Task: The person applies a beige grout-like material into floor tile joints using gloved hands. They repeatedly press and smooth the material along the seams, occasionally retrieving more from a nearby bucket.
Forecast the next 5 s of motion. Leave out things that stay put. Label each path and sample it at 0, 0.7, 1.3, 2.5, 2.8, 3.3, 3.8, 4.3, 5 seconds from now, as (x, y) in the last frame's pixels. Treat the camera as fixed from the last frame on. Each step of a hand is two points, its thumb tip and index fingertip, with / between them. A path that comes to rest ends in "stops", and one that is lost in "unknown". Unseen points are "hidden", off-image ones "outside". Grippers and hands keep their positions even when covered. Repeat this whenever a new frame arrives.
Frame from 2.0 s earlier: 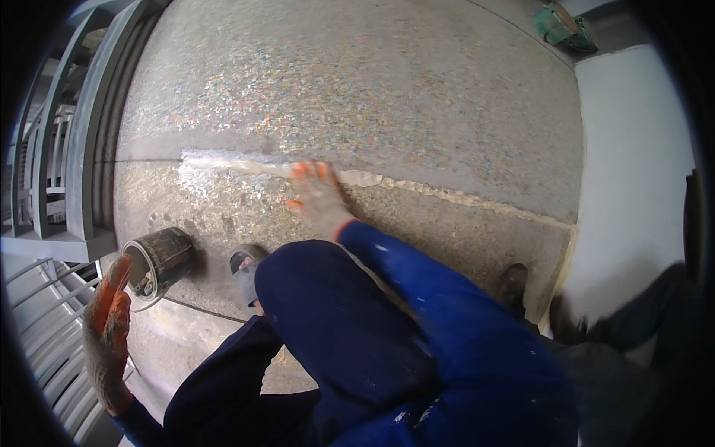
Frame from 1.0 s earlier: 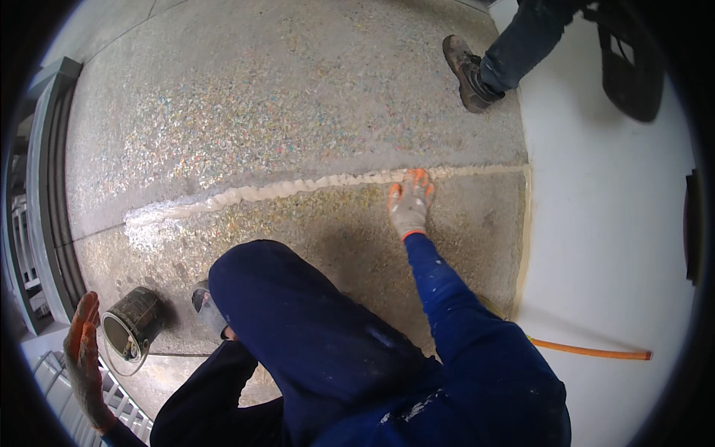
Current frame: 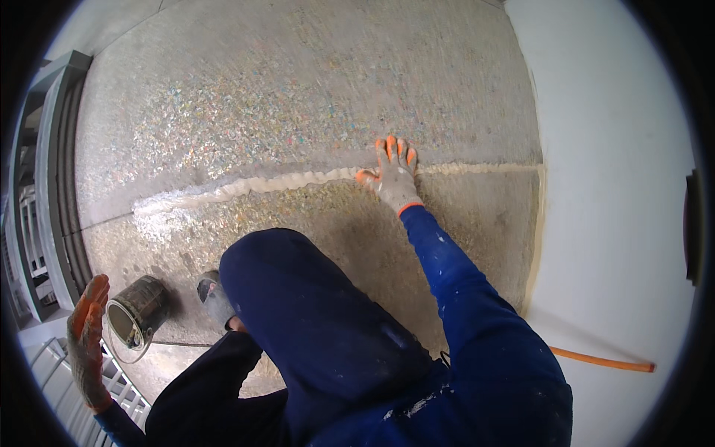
left hand: (96, 308)/(98, 280) (102, 312)/(103, 287) (95, 307)/(100, 279) (99, 310)/(102, 284) (98, 306)/(101, 280) (96, 288)/(98, 264) (94, 292)/(100, 270) (83, 300)/(88, 280) (89, 299)/(92, 278)
right hand: (358, 175)/(378, 141) (394, 186)/(417, 165) (396, 168)/(406, 141) (389, 175)/(384, 168) (337, 197)/(346, 168) (352, 190)/(366, 164) (392, 180)/(416, 164) (422, 176)/(440, 159) (434, 183)/(455, 170)

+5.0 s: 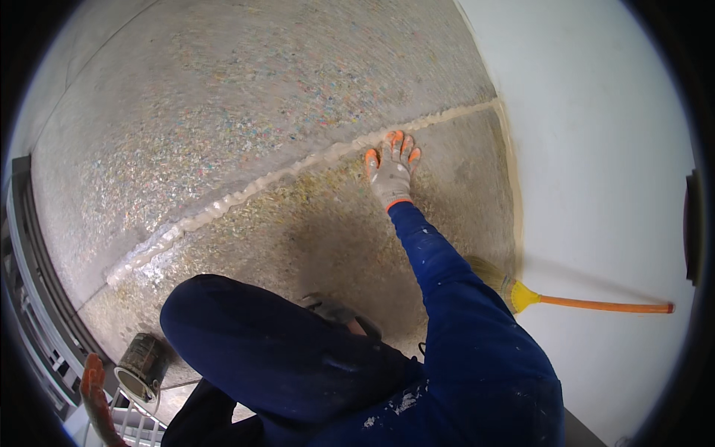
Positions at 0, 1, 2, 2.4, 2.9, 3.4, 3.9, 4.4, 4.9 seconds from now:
left hand: (95, 378)/(92, 359) (95, 379)/(92, 361) (95, 373)/(94, 356) (100, 382)/(97, 366) (101, 383)/(101, 366) (104, 387)/(101, 368) (125, 383)/(121, 368) (108, 381)/(105, 367) (104, 368)/(100, 356)
right hand: (372, 155)/(393, 134) (348, 165)/(362, 137) (311, 189)/(324, 153) (313, 173)/(319, 147) (351, 153)/(346, 141) (355, 153)/(348, 143) (344, 134)/(344, 120) (339, 161)/(358, 134) (417, 125)/(439, 116)

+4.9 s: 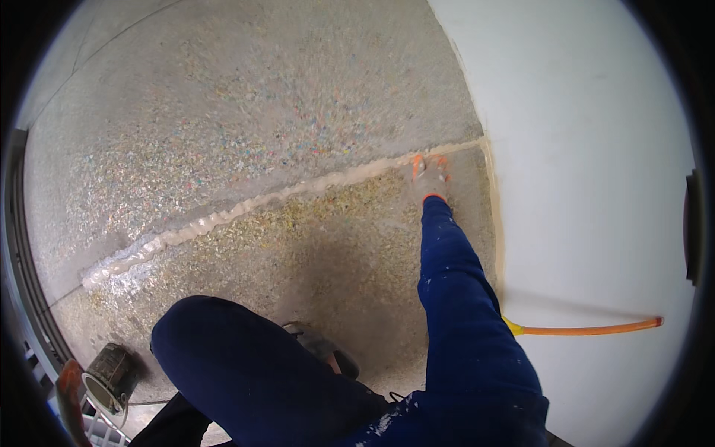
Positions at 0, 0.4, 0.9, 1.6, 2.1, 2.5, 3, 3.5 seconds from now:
left hand: (72, 371)/(69, 357) (66, 380)/(61, 364) (96, 433)/(89, 423) (113, 351)/(114, 348) (121, 355)/(121, 355) (76, 349)/(86, 352) (246, 70)/(263, 64) (347, 192)/(342, 162)
right hand: (408, 160)/(429, 152) (381, 172)/(397, 153) (335, 182)/(363, 160) (279, 74)/(280, 64) (241, 185)/(249, 177) (193, 179)/(190, 181) (260, 51)/(229, 79) (383, 182)/(392, 165)

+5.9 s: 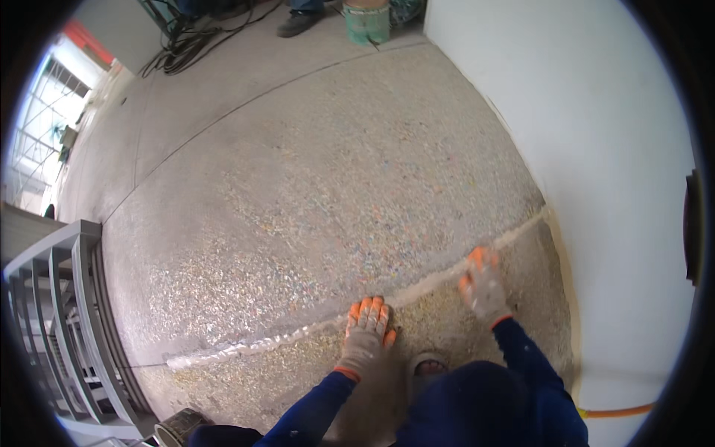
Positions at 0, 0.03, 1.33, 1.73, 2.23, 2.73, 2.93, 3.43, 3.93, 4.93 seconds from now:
left hand: (392, 333)/(383, 304) (392, 332)/(383, 304) (385, 334)/(375, 304) (383, 334)/(373, 304) (384, 333)/(374, 303) (381, 334)/(374, 304) (383, 332)/(380, 303) (235, 304)/(240, 277) (231, 341)/(229, 323) (231, 341)/(233, 327)
right hand: (475, 271)/(479, 255) (471, 273)/(476, 256) (522, 216)/(541, 207) (524, 215)/(537, 202) (520, 210)/(536, 199) (519, 211)/(538, 205) (498, 235)/(515, 219) (481, 251)/(493, 232) (477, 242)/(498, 224) (473, 275)/(490, 249)

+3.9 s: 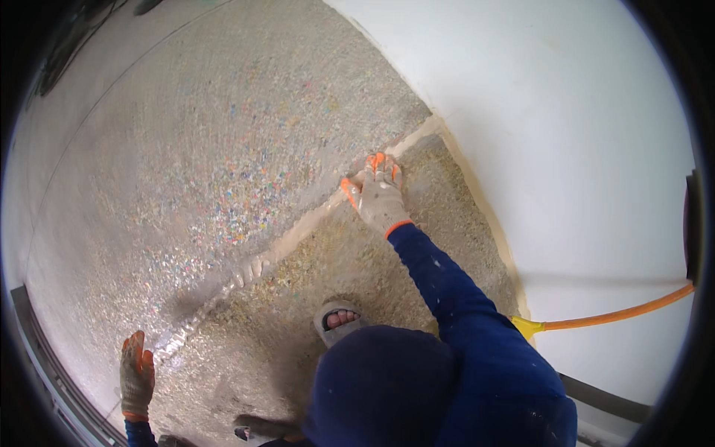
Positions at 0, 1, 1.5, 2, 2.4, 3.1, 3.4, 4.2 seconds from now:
left hand: (147, 354)/(139, 336) (147, 355)/(144, 339) (140, 359)/(134, 342) (141, 377)/(139, 369) (111, 382)/(108, 371) (125, 400)/(129, 395) (138, 410)/(134, 405) (142, 397)/(133, 390)
right hand: (359, 171)/(381, 147) (363, 207)/(376, 175) (297, 264)/(298, 230) (274, 292)/(269, 258) (258, 308)/(246, 270) (258, 294)/(240, 265) (258, 301)/(244, 272) (236, 320)/(208, 301)

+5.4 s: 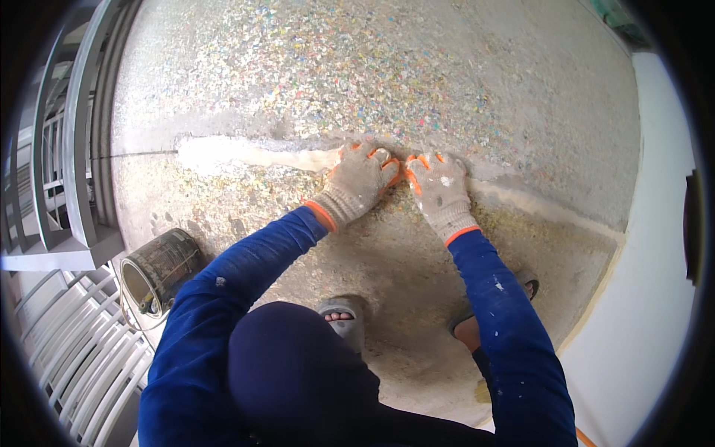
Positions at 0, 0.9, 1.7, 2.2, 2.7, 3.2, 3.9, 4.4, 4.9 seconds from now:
left hand: (388, 180)/(393, 163) (430, 186)/(435, 169) (432, 184)/(437, 172) (381, 174)/(396, 150) (411, 206)/(422, 175) (422, 200)/(434, 172) (456, 189)/(463, 171) (401, 203)/(401, 161) (393, 164)/(411, 112)
right hand: (409, 175)/(412, 162) (445, 191)/(447, 173) (456, 194)/(456, 179) (413, 191)/(422, 161) (436, 205)/(462, 182) (466, 193)/(474, 173) (474, 198)/(475, 181) (447, 207)/(466, 182) (476, 202)/(504, 185)

